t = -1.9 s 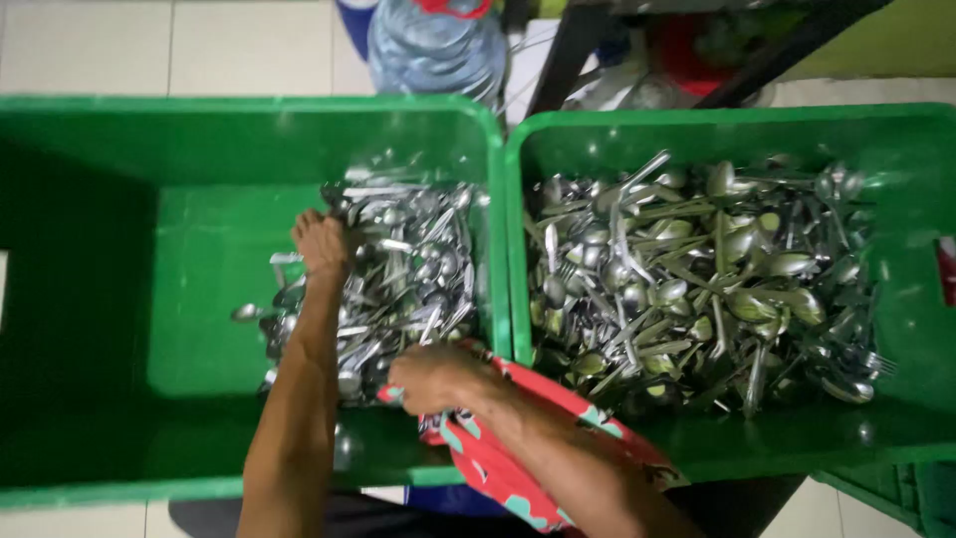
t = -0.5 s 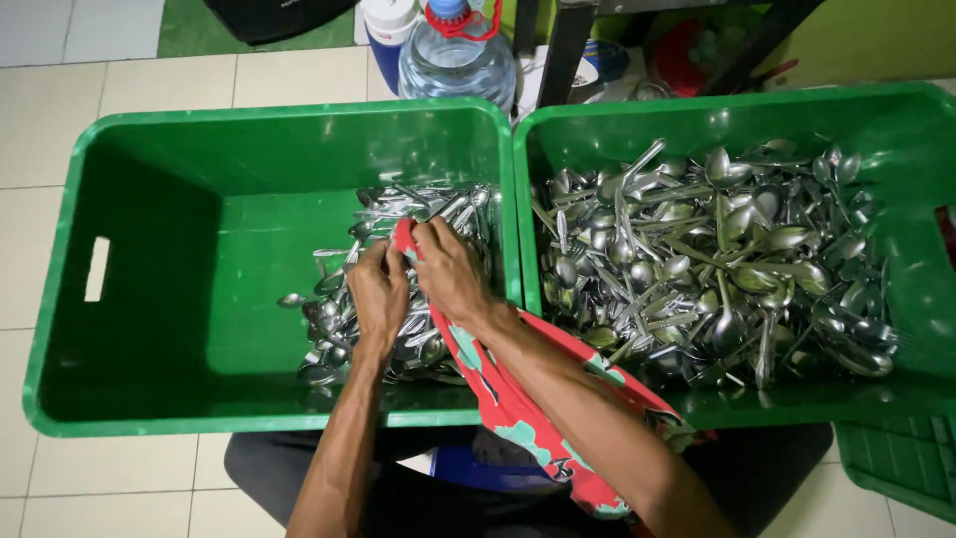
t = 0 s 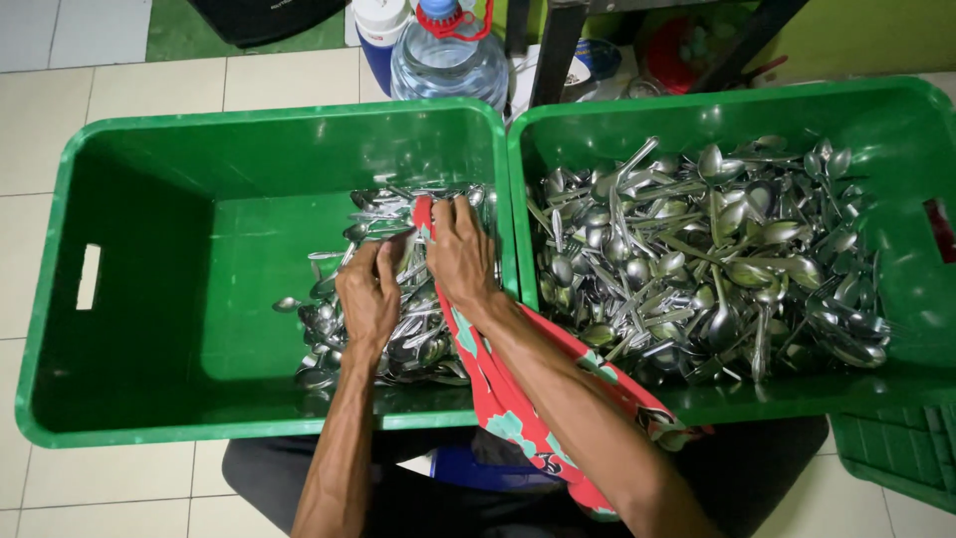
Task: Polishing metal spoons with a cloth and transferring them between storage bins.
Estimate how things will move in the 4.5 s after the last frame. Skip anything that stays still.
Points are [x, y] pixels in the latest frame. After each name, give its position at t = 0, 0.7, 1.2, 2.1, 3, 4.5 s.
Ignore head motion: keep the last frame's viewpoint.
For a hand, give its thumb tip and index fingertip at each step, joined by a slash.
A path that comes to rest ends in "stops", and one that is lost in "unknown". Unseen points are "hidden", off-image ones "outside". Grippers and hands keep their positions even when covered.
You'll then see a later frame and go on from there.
metal spoon: [406, 239] [397, 250] [386, 258] [378, 271] [392, 229] [422, 249]
left hand: [384, 249]/[394, 260] [384, 258]/[387, 270] [351, 247]/[355, 266] [381, 254]/[374, 268] [404, 250]/[426, 266] [410, 266]/[435, 267]
right hand: [440, 238]/[437, 218] [435, 242]/[431, 220] [442, 250]/[440, 230] [411, 289]/[415, 287] [416, 260]/[423, 254] [434, 228]/[438, 223]

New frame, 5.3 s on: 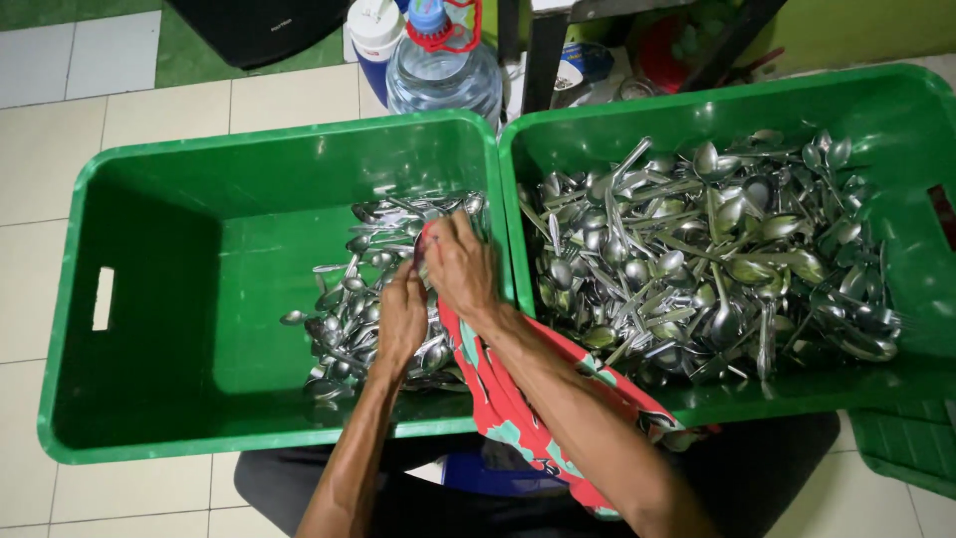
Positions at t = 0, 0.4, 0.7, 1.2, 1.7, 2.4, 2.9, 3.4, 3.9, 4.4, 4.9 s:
metal spoon: [421, 251] [411, 248] [415, 251] [411, 246] [424, 268] [437, 238] [388, 253] [388, 254] [377, 263] [350, 274] [351, 263]
left hand: [414, 276]/[425, 264] [394, 270]/[415, 279] [401, 268]/[410, 278] [403, 262]/[419, 284] [421, 292]/[420, 291] [439, 285]/[429, 275] [360, 226]/[393, 222] [356, 234]/[383, 228] [342, 235]/[370, 234] [301, 240]/[326, 225] [326, 242]/[343, 224]
right hand: [433, 244]/[435, 241] [436, 230]/[440, 223] [445, 224]/[442, 215] [430, 235]/[418, 229] [426, 238]/[417, 236] [442, 237]/[444, 244] [424, 243]/[420, 268] [397, 294]/[395, 295] [393, 308]/[386, 302] [389, 309]/[404, 305] [426, 274]/[424, 277]

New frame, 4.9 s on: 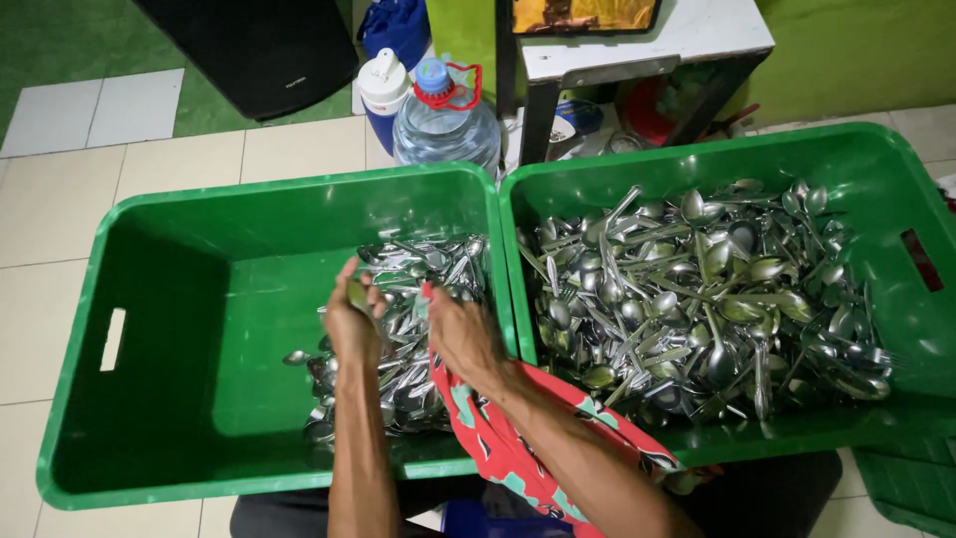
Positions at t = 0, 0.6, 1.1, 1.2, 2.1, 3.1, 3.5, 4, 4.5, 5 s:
metal spoon: [360, 299] hidden hidden hidden [382, 295] [366, 307] [391, 282] [388, 291] [384, 300] [387, 304]
left hand: [338, 279]/[354, 262] [387, 275]/[415, 248] [451, 276]/[446, 241] [430, 267]/[426, 235] [325, 268]/[366, 248] [331, 275]/[356, 275] [381, 266]/[416, 255] [387, 261]/[433, 250] [352, 274]/[370, 277] [376, 274]/[370, 281]
right hand: [433, 310]/[431, 313] [402, 295]/[392, 255] [462, 255]/[462, 244] [449, 259]/[451, 240] [413, 300]/[412, 318] [425, 330]/[424, 310] [401, 318]/[405, 303] [406, 309]/[402, 304] [406, 320]/[425, 324] [412, 312]/[412, 287]

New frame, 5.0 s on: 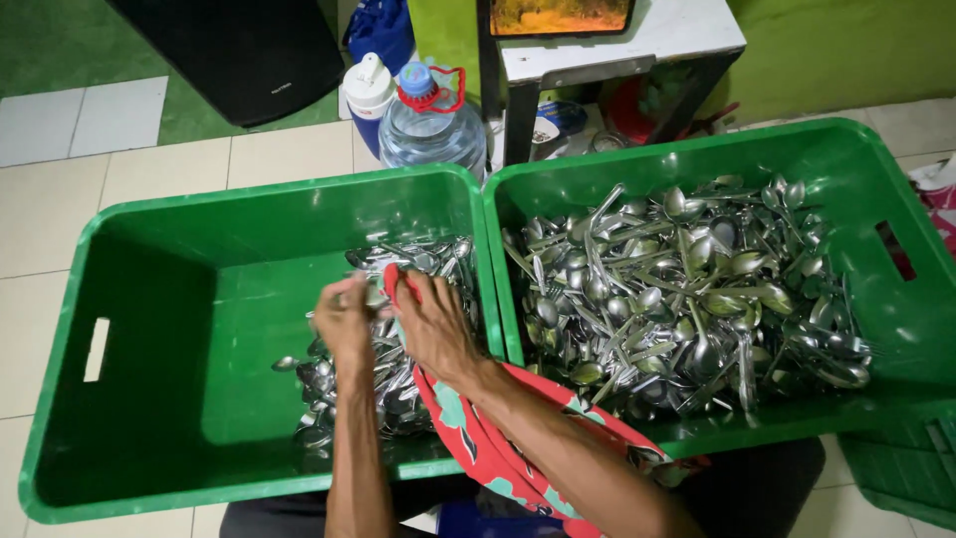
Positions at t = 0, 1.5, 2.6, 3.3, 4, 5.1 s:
red floral cloth: [490, 441] [479, 385] [497, 378] [497, 372] [495, 362] [487, 386]
left hand: [362, 274]/[355, 281] [386, 299]/[392, 287] [394, 286]/[393, 279] [380, 276]/[380, 287] [443, 274]/[443, 263] [414, 270]/[410, 280]
right hand: [399, 311]/[398, 286] [440, 272]/[438, 256] [453, 271]/[457, 254] [476, 265]/[476, 249] [477, 260]/[478, 243] [464, 264]/[465, 240]

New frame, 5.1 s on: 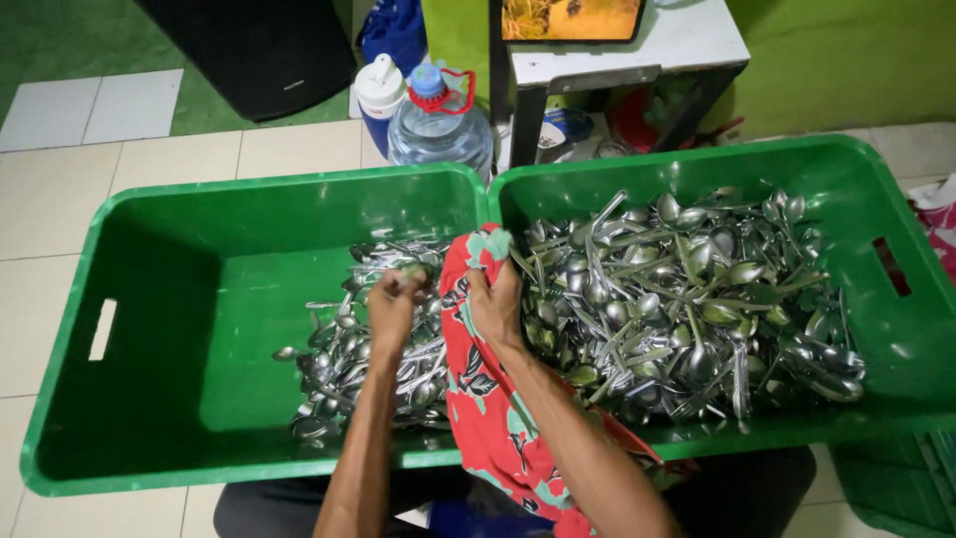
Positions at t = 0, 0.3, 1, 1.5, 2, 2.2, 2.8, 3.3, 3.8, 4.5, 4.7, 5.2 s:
red floral cloth: [490, 396] [501, 406] [496, 431] [493, 411] [488, 412] [486, 416] [494, 437] [499, 440] [499, 435] [496, 427] stops
metal spoon: [408, 278] [358, 280] [364, 285] [314, 297] [399, 301] [360, 287] [377, 293] [340, 300] [373, 260] [419, 258] [429, 278] [408, 275]
left hand: [424, 275]/[419, 284] [353, 269]/[362, 280] [348, 272]/[364, 288] [298, 274]/[307, 293] [367, 258]/[395, 266] [330, 267]/[361, 276] [352, 269]/[383, 280] [299, 271]/[326, 276] [392, 274]/[418, 260] [406, 305]/[423, 328] [416, 315]/[428, 342] [398, 310]/[411, 323]
right hand: [474, 271]/[476, 248] [459, 272]/[461, 251] [404, 302]/[398, 279] [431, 290]/[436, 292] [421, 308]/[432, 315] [405, 336]/[417, 341] [388, 339]/[389, 339] [380, 353]/[384, 325] [400, 305]/[408, 294] [403, 291]/[403, 255] [461, 257]/[454, 234] [452, 268]/[462, 252]

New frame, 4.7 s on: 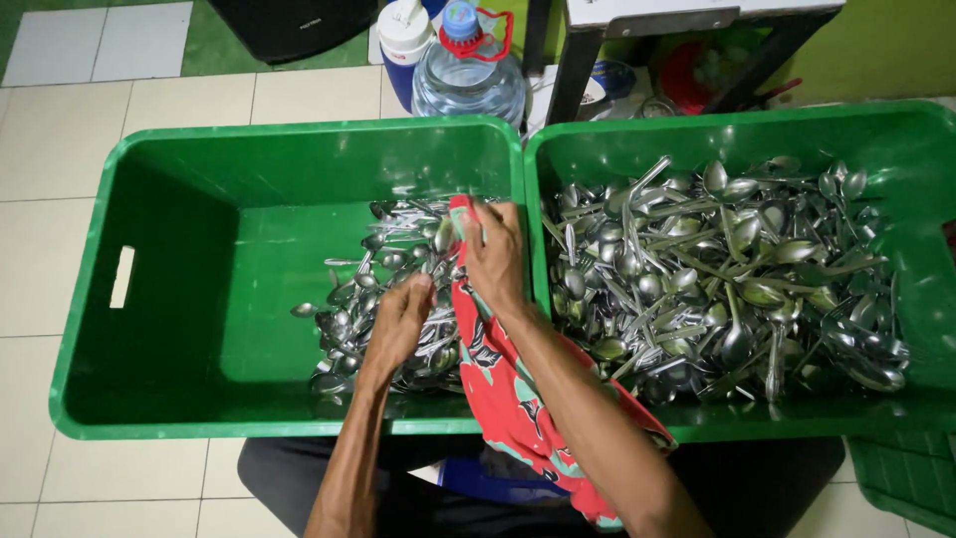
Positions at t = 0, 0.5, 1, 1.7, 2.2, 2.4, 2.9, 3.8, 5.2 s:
red floral cloth: [508, 389] [507, 393] [507, 400] [505, 365] [510, 383] [509, 374] [508, 367] [516, 382] [508, 406]
metal spoon: [441, 244] [418, 240] [427, 238] [440, 234] [451, 253] [416, 235] [397, 239] [450, 225] hidden
left hand: [427, 282]/[438, 310] [408, 276]/[421, 290] [426, 284]/[435, 297] [424, 280]/[444, 294] [430, 290]/[444, 305] [409, 282]/[423, 291] [391, 285]/[412, 300] [452, 297]/[443, 300] [398, 210]/[447, 212]
right hand: [475, 223]/[468, 198] [465, 234]/[476, 217] [441, 233]/[445, 234] [492, 215]/[481, 217] [456, 234]/[479, 245] [487, 223]/[491, 222] [482, 218]/[492, 217] [450, 225]/[464, 220] [416, 260]/[419, 249]

